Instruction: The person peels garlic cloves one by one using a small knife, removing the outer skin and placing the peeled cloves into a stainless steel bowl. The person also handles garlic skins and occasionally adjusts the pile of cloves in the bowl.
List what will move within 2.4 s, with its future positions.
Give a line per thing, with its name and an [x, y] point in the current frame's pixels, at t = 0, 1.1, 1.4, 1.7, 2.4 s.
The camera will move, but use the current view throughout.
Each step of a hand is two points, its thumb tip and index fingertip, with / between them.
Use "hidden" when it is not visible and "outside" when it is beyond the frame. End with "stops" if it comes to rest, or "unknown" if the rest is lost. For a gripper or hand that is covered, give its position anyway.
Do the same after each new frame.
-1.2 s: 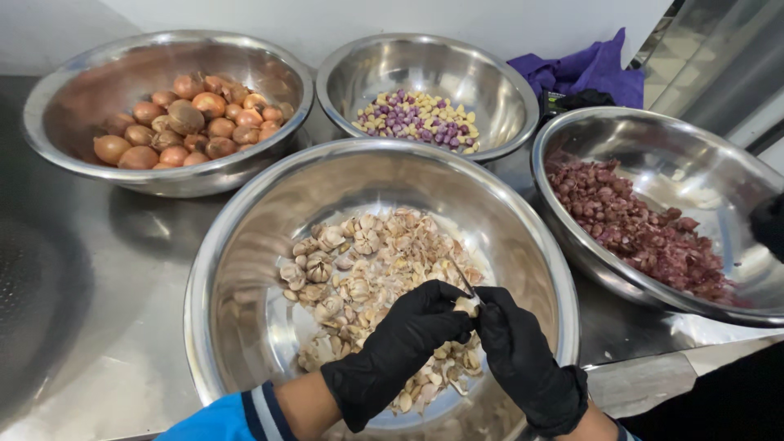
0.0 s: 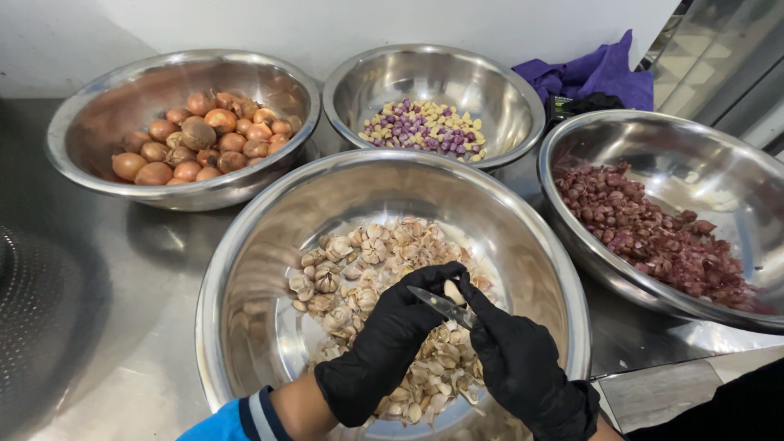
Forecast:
small knife: [446, 307] [448, 296] [473, 309] [468, 306] [459, 289]
garlic clove: [453, 292] [454, 306] [458, 299] [456, 301] [465, 308]
left hand: [449, 305]/[457, 270] [449, 320]/[455, 287] [451, 315]/[453, 293] [451, 319]/[452, 292] [457, 323]/[462, 298]
right hand: [476, 332]/[469, 284] [483, 332]/[472, 299] [484, 332]/[472, 294] [480, 326]/[467, 295] [482, 326]/[472, 304]

